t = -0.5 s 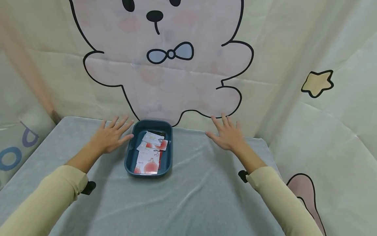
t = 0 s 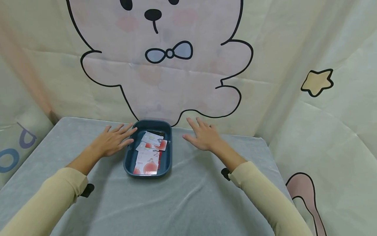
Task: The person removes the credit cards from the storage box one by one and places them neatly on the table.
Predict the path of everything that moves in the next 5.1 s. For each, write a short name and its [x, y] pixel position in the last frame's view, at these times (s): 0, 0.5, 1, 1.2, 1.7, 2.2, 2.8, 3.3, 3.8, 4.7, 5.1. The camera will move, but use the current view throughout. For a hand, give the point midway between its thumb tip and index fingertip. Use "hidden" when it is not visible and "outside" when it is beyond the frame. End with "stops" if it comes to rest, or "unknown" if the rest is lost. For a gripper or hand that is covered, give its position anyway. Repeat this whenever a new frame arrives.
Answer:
white card with purple design: [153, 138] [153, 138] [153, 138] [153, 138] [150, 138] [147, 138] [145, 139] [145, 139] [144, 138] [162, 122] [182, 123]
right hand: [188, 126] [165, 126] [156, 127] [156, 128] [156, 130] [152, 131] [152, 128] [152, 128] [152, 134] [172, 118] [192, 120]

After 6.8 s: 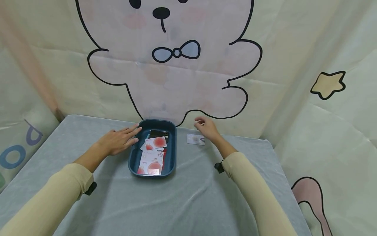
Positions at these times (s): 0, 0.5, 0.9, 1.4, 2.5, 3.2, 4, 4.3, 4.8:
white card with red circles: [156, 143] [156, 143] [156, 143] [155, 143] [149, 144] [148, 143] [154, 144] [160, 144] [174, 136]
right hand: [197, 122] [165, 126] [161, 130] [159, 132] [155, 135] [155, 138] [160, 138] [165, 139] [182, 132]

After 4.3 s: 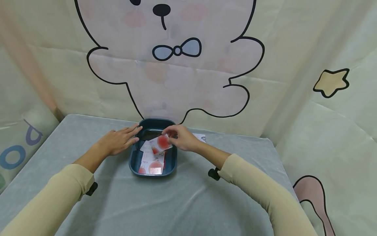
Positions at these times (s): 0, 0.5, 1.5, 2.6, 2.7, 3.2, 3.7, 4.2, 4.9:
white card with red circles: [161, 144] [175, 136] [211, 133] [217, 139] stops
right hand: [166, 138] [183, 132] [221, 130] [228, 138] [227, 138] [227, 138] [210, 125] [175, 126] [161, 143]

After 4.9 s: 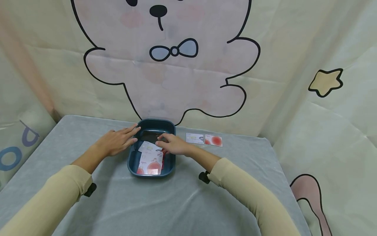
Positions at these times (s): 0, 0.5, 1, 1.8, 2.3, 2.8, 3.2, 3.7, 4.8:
pale pink card: [151, 156] [151, 156] [151, 157] [146, 158] [146, 158] [145, 158] [145, 158] [151, 153] [186, 138]
right hand: [158, 143] [155, 144] [154, 146] [151, 148] [151, 149] [154, 152] [153, 154] [158, 148] [196, 135]

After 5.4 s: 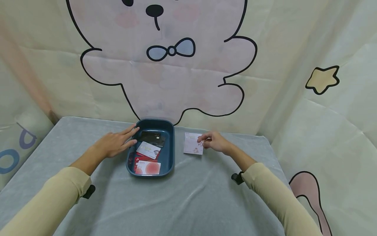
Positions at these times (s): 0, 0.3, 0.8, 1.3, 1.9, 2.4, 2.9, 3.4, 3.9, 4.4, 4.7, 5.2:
right hand: [203, 144] [204, 146] [205, 146] [204, 146] [204, 142] [185, 130] [163, 136] [155, 139] [153, 142] [152, 140] stops

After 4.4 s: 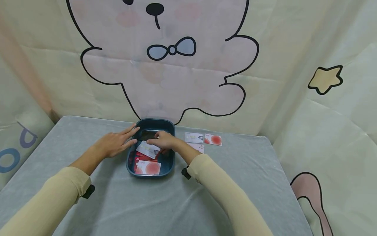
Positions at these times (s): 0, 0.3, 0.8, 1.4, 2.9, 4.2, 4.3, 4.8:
white card with purple design: [148, 149] [148, 149] [147, 148] [146, 147] [153, 147] [203, 141] [205, 143] [215, 148]
right hand: [152, 140] [152, 140] [152, 137] [153, 138] [159, 142] [212, 137] [215, 139] [225, 144]

